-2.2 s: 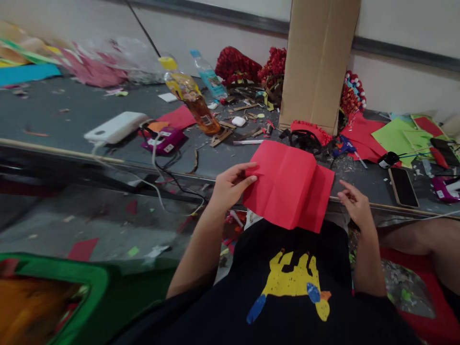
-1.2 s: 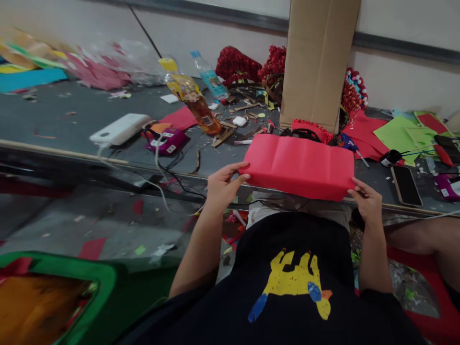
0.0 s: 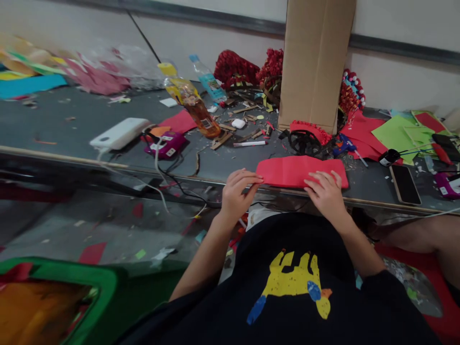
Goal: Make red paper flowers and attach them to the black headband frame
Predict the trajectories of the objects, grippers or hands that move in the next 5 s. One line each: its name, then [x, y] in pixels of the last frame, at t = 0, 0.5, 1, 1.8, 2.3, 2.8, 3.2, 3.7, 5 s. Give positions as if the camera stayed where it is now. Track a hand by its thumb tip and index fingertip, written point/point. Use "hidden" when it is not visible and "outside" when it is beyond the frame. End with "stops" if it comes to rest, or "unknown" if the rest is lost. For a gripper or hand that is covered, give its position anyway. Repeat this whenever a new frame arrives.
creased red paper sheet: [300, 172] [288, 173] [278, 174] [286, 169] [299, 184] [308, 186] [305, 185] [277, 164] [300, 156]
left hand: [260, 181]/[262, 184] [246, 181]/[248, 185] [226, 179]/[226, 181] [270, 181]/[279, 170] [296, 184]/[293, 183] [248, 161]/[250, 162] [302, 185]/[304, 183] [255, 155]/[260, 156] [259, 129]/[263, 117]
right hand: [307, 188]/[305, 182] [314, 179]/[311, 179] [323, 181]/[324, 175] [313, 177]/[308, 173] [302, 186]/[305, 185] [317, 188]/[322, 190] [307, 184]/[314, 186] [354, 178]/[357, 183] [335, 147]/[344, 127]

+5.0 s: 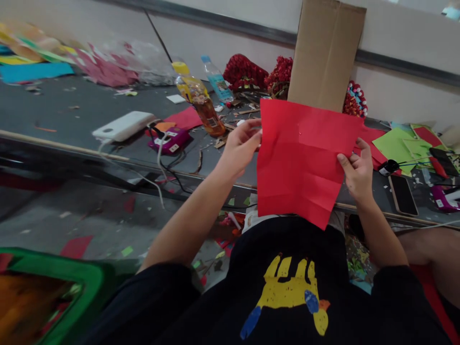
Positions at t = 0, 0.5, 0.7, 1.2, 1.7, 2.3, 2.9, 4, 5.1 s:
creased red paper sheet: [304, 161] [304, 176] [304, 174] [306, 170] [304, 189] [307, 191] [300, 196] [309, 195] [298, 164]
left hand: [267, 133]/[270, 122] [268, 149]/[258, 129] [272, 154]/[268, 140] [271, 151]/[259, 124] [276, 153]/[276, 144] [297, 182]/[296, 177] [293, 179]/[295, 177] [267, 173]/[266, 175] [283, 149]/[282, 156]
right hand: [339, 155]/[347, 136] [342, 158]/[340, 152] [343, 160]/[344, 151] [344, 162]/[365, 136] [338, 166]/[341, 151] [341, 175]/[327, 179] [310, 180]/[310, 178] [328, 177]/[323, 180] [332, 181]/[331, 153]

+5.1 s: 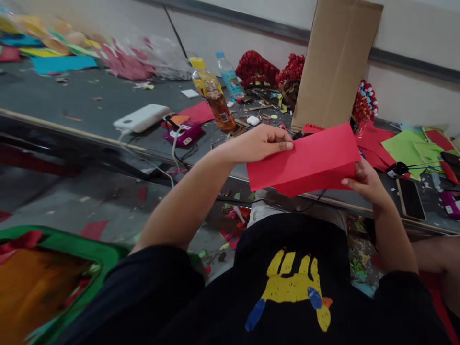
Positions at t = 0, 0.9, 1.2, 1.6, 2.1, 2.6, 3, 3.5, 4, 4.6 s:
creased red paper sheet: [308, 161] [314, 174] [312, 174] [313, 177] [313, 165] [309, 166] [307, 168] [305, 174] [311, 176] [322, 167]
left hand: [295, 146]/[292, 153] [286, 175]/[284, 171] [289, 167]/[290, 153] [287, 167]/[288, 151] [285, 165]/[286, 161] [301, 170]/[301, 167] [303, 179]/[304, 181] [282, 167]/[283, 171] [282, 159]/[284, 157] [290, 155]/[291, 160]
right hand: [341, 180]/[340, 152] [345, 172]/[349, 170] [347, 174]/[346, 162] [352, 177]/[350, 159] [354, 172]/[353, 170] [314, 182]/[313, 171] [307, 182]/[303, 180] [332, 182]/[326, 181] [349, 178]/[345, 176] [362, 173]/[356, 170]

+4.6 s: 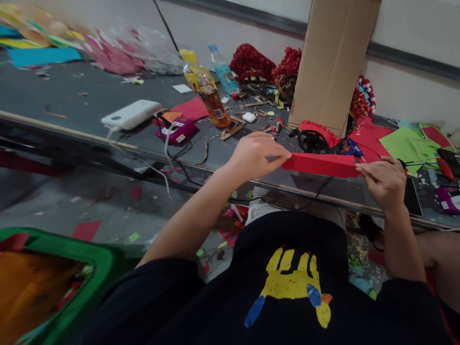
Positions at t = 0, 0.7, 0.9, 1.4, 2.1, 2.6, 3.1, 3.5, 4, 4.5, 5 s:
creased red paper sheet: [320, 165] [303, 145] [310, 157] [310, 180] [324, 176] [314, 185] [317, 174] [316, 179] [312, 181] [313, 179] [310, 186]
left hand: [287, 153]/[288, 158] [294, 140]/[291, 142] [302, 141]/[302, 144] [308, 164]/[311, 144] [306, 186]/[310, 157] [303, 159]/[305, 172] [277, 159]/[274, 153] [290, 173]/[289, 165] [290, 177]/[288, 161] [290, 176]/[288, 164] [284, 168]/[283, 168]
right hand: [360, 170]/[354, 167] [382, 157]/[379, 157] [349, 168]/[351, 157] [348, 166]/[346, 169] [355, 171]/[357, 171] [340, 170]/[339, 163] [347, 160]/[352, 151] [351, 165]/[362, 162] [342, 185]/[344, 172] [344, 187]/[348, 171] [348, 179]/[349, 179]

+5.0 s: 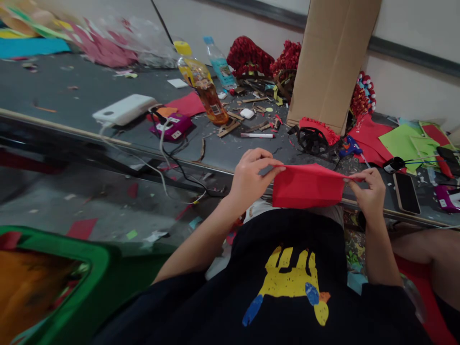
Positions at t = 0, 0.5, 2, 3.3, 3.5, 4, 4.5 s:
creased red paper sheet: [309, 184] [317, 182] [303, 184] [307, 172] [308, 172] [294, 179] [307, 172]
left hand: [282, 166]/[281, 166] [309, 173]/[316, 167] [296, 160]/[285, 170] [286, 156]/[287, 150] [296, 159]/[289, 148] [273, 167]/[275, 173] [295, 138]/[297, 145]
right hand: [347, 177]/[349, 177] [345, 175]/[344, 179] [374, 165]/[366, 176] [307, 208]/[305, 208] [308, 203]/[307, 202] [307, 223]/[304, 222] [299, 142]/[303, 137]

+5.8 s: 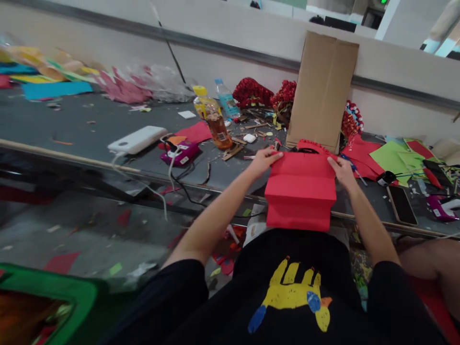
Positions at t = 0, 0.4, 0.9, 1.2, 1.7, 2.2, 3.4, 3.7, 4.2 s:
creased red paper sheet: [300, 188] [301, 199] [301, 200] [303, 197] [302, 199] [301, 190] [301, 191] [301, 192] [306, 189]
left hand: [286, 155]/[281, 160] [285, 163]/[283, 169] [286, 165]/[285, 168] [283, 162]/[282, 166] [290, 172]/[289, 169] [285, 166]/[284, 162] [284, 167]/[287, 165] [280, 164]/[283, 163] [284, 169]/[285, 166]
right hand: [329, 159]/[324, 163] [326, 172]/[322, 176] [327, 171]/[324, 179] [328, 171]/[325, 177] [337, 170]/[331, 173] [326, 175]/[330, 175] [328, 172]/[330, 181] [333, 171]/[334, 180] [339, 170]/[339, 178]

